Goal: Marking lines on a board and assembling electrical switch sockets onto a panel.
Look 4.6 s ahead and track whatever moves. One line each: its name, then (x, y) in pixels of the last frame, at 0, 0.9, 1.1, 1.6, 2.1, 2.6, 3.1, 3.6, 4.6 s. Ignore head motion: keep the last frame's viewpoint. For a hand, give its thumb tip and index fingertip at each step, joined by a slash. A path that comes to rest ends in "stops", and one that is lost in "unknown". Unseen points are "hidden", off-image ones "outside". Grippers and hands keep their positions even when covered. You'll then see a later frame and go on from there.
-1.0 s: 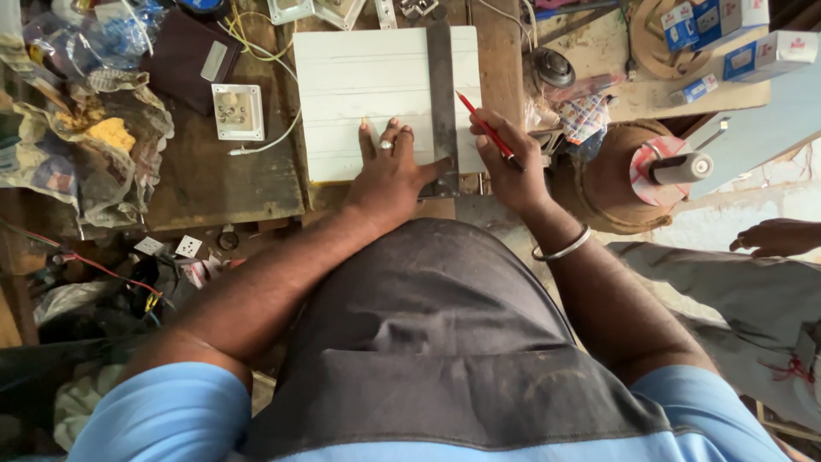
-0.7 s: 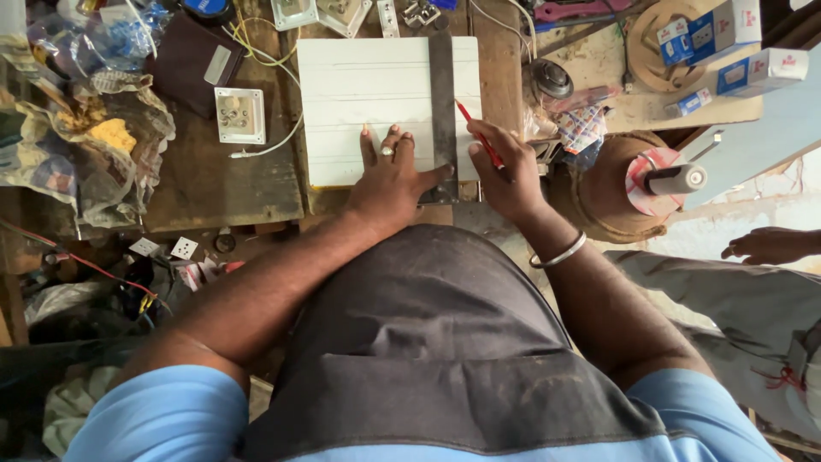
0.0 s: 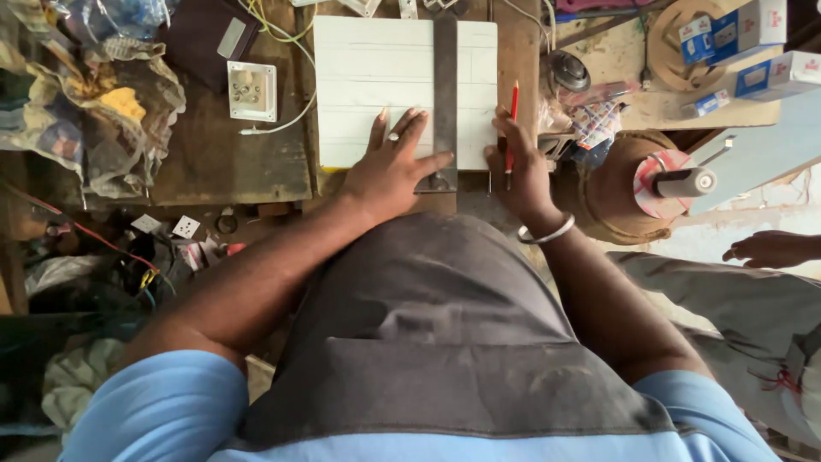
white board with pencil lines: (405, 94) (405, 94) (405, 94) (405, 94) (405, 94) (405, 94) (421, 114) (446, 101) (422, 117)
metal try square: (445, 103) (443, 101) (443, 100) (443, 99) (443, 101) (397, 87) (358, 64) (342, 4) (295, 2)
red pencil: (512, 131) (511, 132) (519, 124) (501, 121) (489, 81) (526, 63) (536, 73) (543, 194) (534, 165)
left hand: (413, 174)/(447, 158) (412, 174)/(446, 157) (413, 173)/(446, 159) (425, 182)/(445, 157) (416, 188)/(447, 158) (385, 171)/(386, 125) (354, 170)/(367, 129) (379, 102)/(364, 58) (318, 99)/(310, 42)
right hand: (497, 145)/(500, 117) (492, 150)/(498, 121) (500, 134)/(505, 103) (494, 118)/(492, 100) (480, 79)/(477, 69) (516, 66)/(509, 43) (517, 81)/(523, 65) (531, 183)/(529, 177) (503, 176)/(521, 153)

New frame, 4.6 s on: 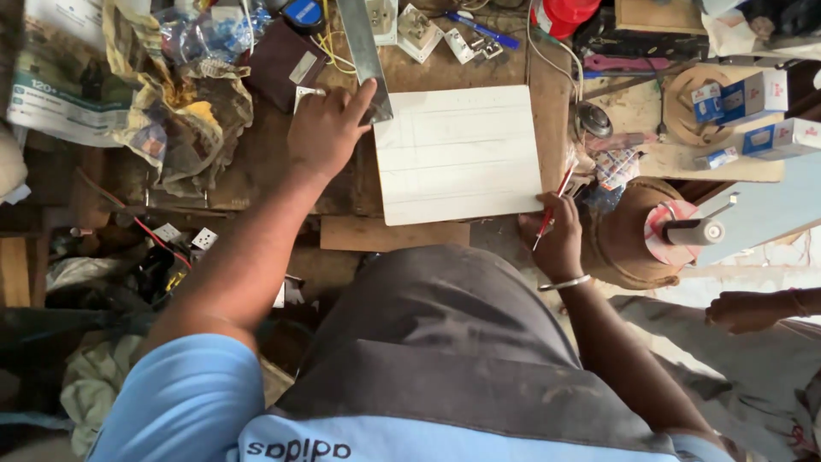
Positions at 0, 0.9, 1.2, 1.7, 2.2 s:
white board with pencil lines: (458, 154) (451, 170) stops
metal try square: (363, 46) (429, 166) (438, 149) (476, 160) (486, 157)
red pencil: (553, 208) (542, 218) (541, 224) stops
left hand: (366, 128)/(371, 80) (418, 92)/(389, 96) (438, 75)/(411, 79) (472, 87)/(463, 68) (479, 94)/(476, 87)
right hand: (523, 216)/(543, 196) (513, 234)/(534, 203) stops

